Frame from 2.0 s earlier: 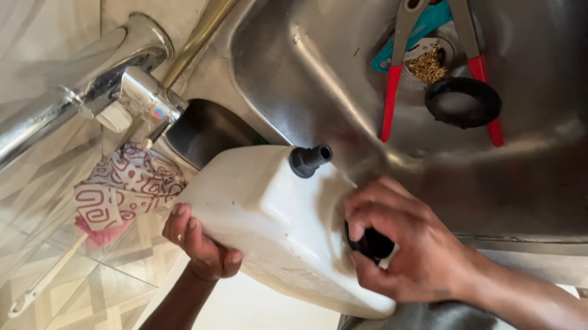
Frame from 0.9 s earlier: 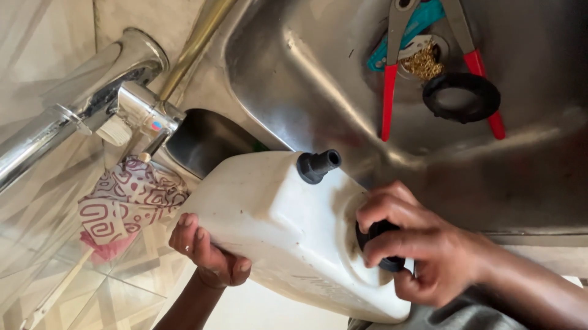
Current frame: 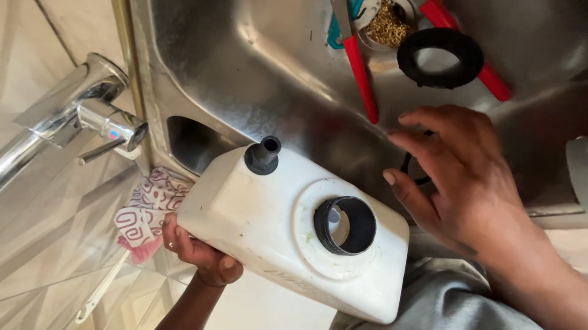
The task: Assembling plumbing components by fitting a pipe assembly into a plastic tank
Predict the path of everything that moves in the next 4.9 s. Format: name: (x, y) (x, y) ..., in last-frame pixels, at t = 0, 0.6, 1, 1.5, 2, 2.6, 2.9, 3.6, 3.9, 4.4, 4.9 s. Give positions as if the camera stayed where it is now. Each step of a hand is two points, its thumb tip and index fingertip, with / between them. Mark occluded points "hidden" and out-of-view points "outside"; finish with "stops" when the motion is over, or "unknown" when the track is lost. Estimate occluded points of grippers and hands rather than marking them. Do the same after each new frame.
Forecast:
white plastic cistern tank: (292, 234) (290, 230) (289, 230) (288, 232) (281, 229) (287, 228) (286, 227) (277, 226) (277, 228) (275, 227) (284, 228)
black flush valve pipe assembly: (345, 225) (348, 228) (350, 228) (356, 231) (354, 223) (358, 228) (360, 231) (357, 231) (357, 232) (352, 232) (358, 232)
thin black rubber washer: (419, 161) (419, 157) (421, 159) (410, 100) stops
left hand: (226, 263)/(180, 228) (223, 261)/(179, 228) (224, 259)/(178, 227) (227, 261)/(182, 228) (228, 260)/(181, 228) (229, 260)/(184, 227) (232, 261)/(186, 231) (235, 265)/(189, 233) stops
right hand: (388, 169)/(394, 135) (385, 163)/(389, 133) (385, 160)/(388, 133) (382, 241)/(377, 209) (356, 283)/(336, 232) (357, 279)/(336, 254) (399, 280)/(406, 244) (349, 278)/(385, 260) (341, 273)/(369, 248) (340, 274)/(364, 248) (353, 280)/(357, 199)

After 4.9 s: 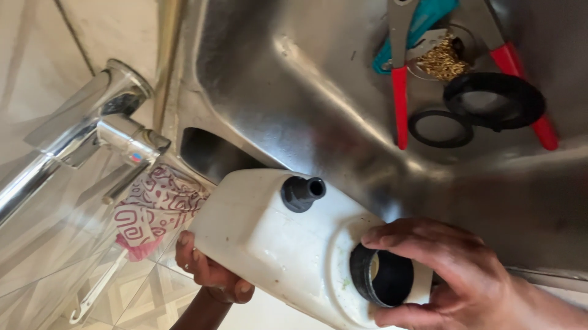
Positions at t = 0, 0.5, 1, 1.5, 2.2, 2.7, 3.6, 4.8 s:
white plastic cistern tank: (294, 248) (300, 248) (305, 271) outside outside (267, 323) (308, 251) (345, 150)
black flush valve pipe assembly: (381, 273) (387, 275) (384, 261) (370, 327) hidden hidden hidden (258, 276)
left hand: (243, 286)/(198, 249) (245, 286)/(202, 251) (243, 292)/(199, 256) (235, 313)/(181, 263) (238, 314)/(191, 260) (224, 306)/(179, 269) (293, 212)/(284, 209) (253, 274)/(248, 271)
right hand: (372, 320)/(385, 242) (383, 324)/(380, 240) outside/(456, 168) (332, 288)/(328, 176) (392, 206)/(397, 118) (348, 306)/(362, 265) outside (474, 211)/(444, 156)

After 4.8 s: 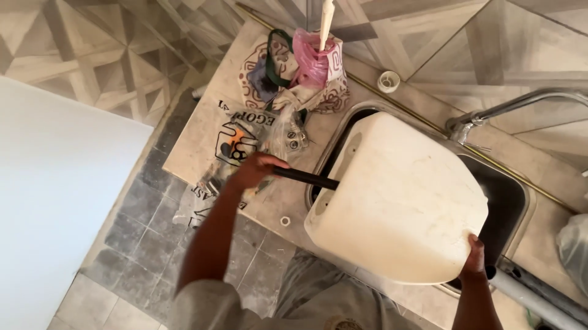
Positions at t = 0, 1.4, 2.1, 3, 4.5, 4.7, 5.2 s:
white plastic cistern tank: (400, 197) (433, 201) (511, 196) (511, 197) (368, 179) stops
black flush valve pipe assembly: (308, 178) (322, 207) (303, 189) (316, 158) (406, 178) (446, 189) (515, 210)
white gasket ring: hidden hidden hidden hidden (475, 226) (493, 246) (527, 270)
left hand: (283, 170)/(290, 165) (264, 234)/(280, 227) (275, 209)/(278, 210) (263, 169)/(261, 172) (314, 131)/(312, 133) (399, 162)/(391, 161) (517, 298)/(534, 247)
right hand: (468, 233)/(452, 223) (506, 227)/(515, 215) (567, 249)/(580, 239) (529, 239)/(531, 239) (479, 241)/(475, 185) (519, 242)/(496, 218) (536, 273)/(528, 246)

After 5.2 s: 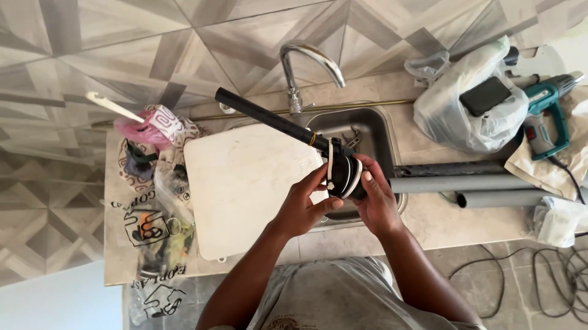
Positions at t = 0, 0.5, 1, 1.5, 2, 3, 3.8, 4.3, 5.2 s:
black flush valve pipe assembly: (312, 143) (345, 123) (359, 116) (366, 113) (374, 111) (371, 188) (366, 199) (360, 198) (336, 185)
white gasket ring: (353, 178) (385, 173) (399, 172) (402, 172) (401, 168) (369, 192) (377, 199) (360, 203) (347, 178)
left hand: (343, 204)/(334, 160) (373, 201)/(362, 150) (377, 203)/(368, 159) (376, 198)/(378, 166) (389, 197)/(380, 160) (357, 209)/(355, 179) (390, 234)/(371, 162) (378, 211)/(354, 173) (360, 192)/(334, 164)
right hand: (368, 174)/(358, 158) (395, 176)/(386, 147) (408, 183)/(406, 148) (405, 186)/(416, 146) (405, 198)/(419, 148) (357, 224)/(382, 165) (371, 230)/(384, 176) (382, 208)/(389, 197) (360, 184)/(367, 186)

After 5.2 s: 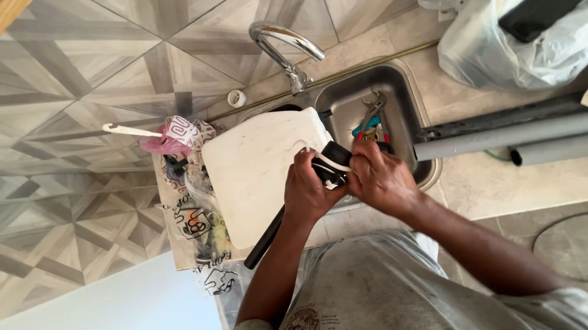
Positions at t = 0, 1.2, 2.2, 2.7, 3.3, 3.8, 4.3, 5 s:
black flush valve pipe assembly: (322, 172) (320, 193) (348, 212) (353, 220) (260, 189) (263, 177) (255, 166) (239, 179)
white gasket ring: (333, 162) (342, 173) (365, 208) (369, 229) (386, 169) (336, 153) (328, 153) (325, 157)
left hand: (352, 174)/(314, 151) (350, 200)/(335, 168) (368, 235)/(355, 190) (368, 240)/(371, 196) (280, 198)/(255, 167) (290, 186)/(266, 150) (259, 167)/(252, 160) (221, 171)/(235, 166)
right hand: (347, 166)/(357, 167) (348, 176)/(352, 167) (364, 230)/(357, 187) (376, 212)/(378, 208) (386, 162)/(399, 160) (333, 158)/(337, 149) (334, 151)/(329, 135) (333, 143)/(322, 130)

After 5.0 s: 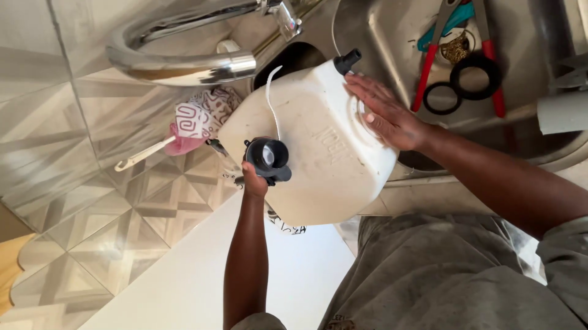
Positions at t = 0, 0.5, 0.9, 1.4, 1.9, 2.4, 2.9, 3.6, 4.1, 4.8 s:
black flush valve pipe assembly: (267, 159) (255, 174) (265, 161) (269, 155) (270, 156) (270, 156) (269, 152) (267, 158) (267, 155) (270, 153)
thin black rubber washer: (442, 98) (442, 98) (442, 98) (442, 98) (442, 98) (442, 98) (442, 98) (435, 91) (427, 82) (375, 112)
white gasket ring: (366, 119) (367, 109) (371, 104) (372, 98) (379, 80) (386, 72) (387, 79) (450, 20) stops
left hand: (243, 160)/(259, 142) (237, 160)/(262, 157) (247, 158)/(272, 148) (252, 154)/(277, 148) (252, 157)/(276, 150) (255, 155)/(278, 148) (256, 148)/(274, 143) (249, 161)/(276, 157) (248, 158)/(273, 150) (255, 154)/(274, 140)
right hand: (365, 119)/(347, 89) (364, 117)/(360, 84) (368, 117)/(364, 97) (371, 110)/(362, 98) (382, 87)/(368, 84) (392, 78)/(372, 73) (382, 95)/(384, 66) (446, 91)/(442, 90) (399, 90)/(401, 88) (380, 128)/(383, 106)

